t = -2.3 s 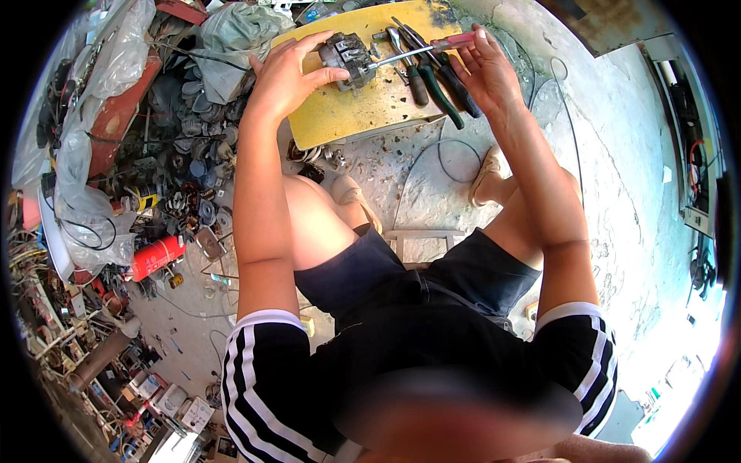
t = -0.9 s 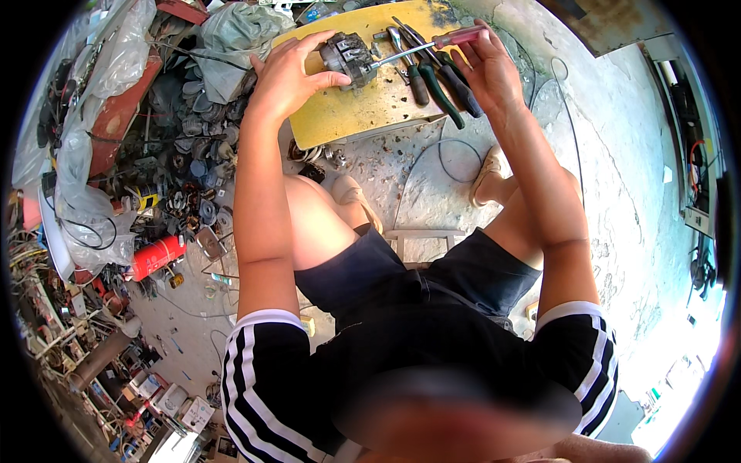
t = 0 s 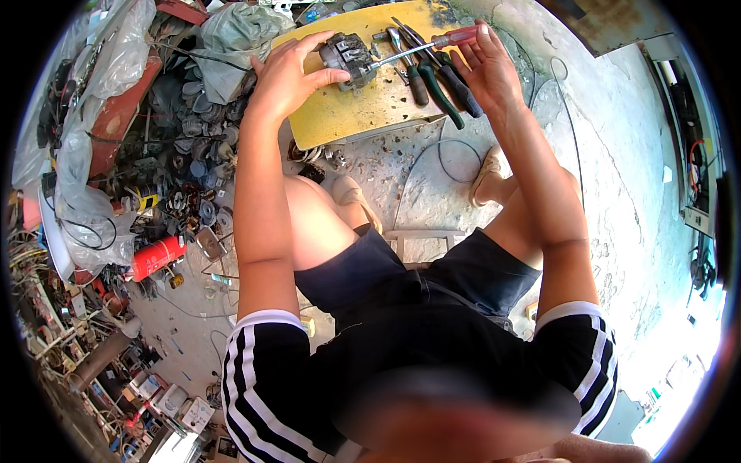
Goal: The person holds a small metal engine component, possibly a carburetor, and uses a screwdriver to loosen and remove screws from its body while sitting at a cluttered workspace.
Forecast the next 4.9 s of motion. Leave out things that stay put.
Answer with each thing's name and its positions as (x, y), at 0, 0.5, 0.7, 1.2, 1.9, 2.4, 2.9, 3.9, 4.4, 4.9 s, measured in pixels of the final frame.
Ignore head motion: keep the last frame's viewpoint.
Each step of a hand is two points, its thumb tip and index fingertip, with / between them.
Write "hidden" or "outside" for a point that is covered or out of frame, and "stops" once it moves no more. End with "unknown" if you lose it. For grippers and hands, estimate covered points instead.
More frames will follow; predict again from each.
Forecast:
red-handled screwdriver: (431, 45) (431, 44) (432, 44) (432, 44) (432, 46) (433, 47) (433, 44) (461, 112) (428, 113) (465, 108)
right hand: (481, 28)/(475, 21) (480, 32)/(473, 21) (486, 29)/(476, 20) (485, 26)/(477, 16) (483, 30)/(476, 22) (479, 31)/(474, 24) (487, 29)/(480, 18) (425, 39)/(422, 53) (367, 62)/(387, 81) (408, 67)/(414, 60)

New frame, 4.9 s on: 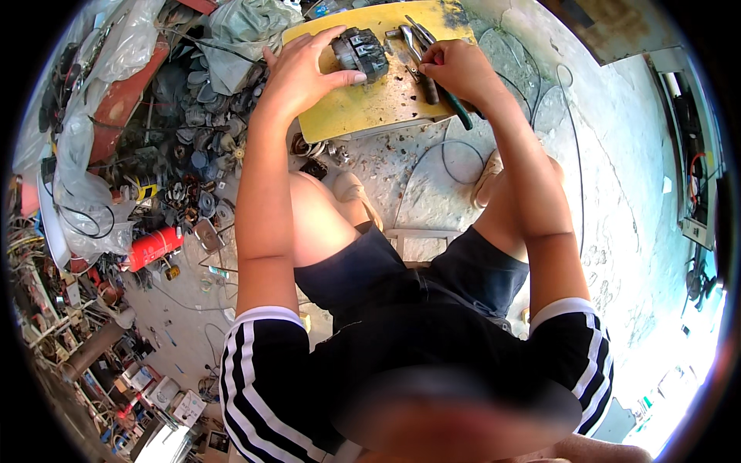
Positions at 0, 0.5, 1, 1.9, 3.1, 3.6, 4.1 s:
red-handled screwdriver: (475, 110) (459, 114) (452, 114) (490, 114) (463, 68) (450, 63) (449, 49)
left hand: (357, 79)/(339, 28) (356, 77)/(338, 35) (349, 80)/(345, 68) (341, 100)/(336, 88) (363, 84)/(335, 32) (357, 49)/(343, 43) (354, 71)/(334, 25)
right hand: (420, 66)/(426, 59) (404, 72)/(404, 63) (397, 72)/(392, 61) (456, 60)/(457, 50) (498, 35)/(484, 44) stops

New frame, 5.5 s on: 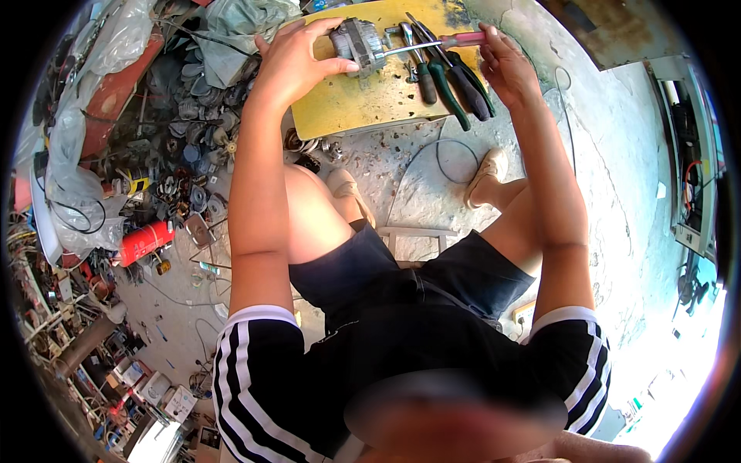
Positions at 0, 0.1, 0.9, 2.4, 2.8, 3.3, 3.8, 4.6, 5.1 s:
right hand: (492, 26)/(477, 30) (493, 31)/(478, 24) (499, 34)/(486, 28) (498, 37)/(487, 29) (490, 40)/(483, 34) stops

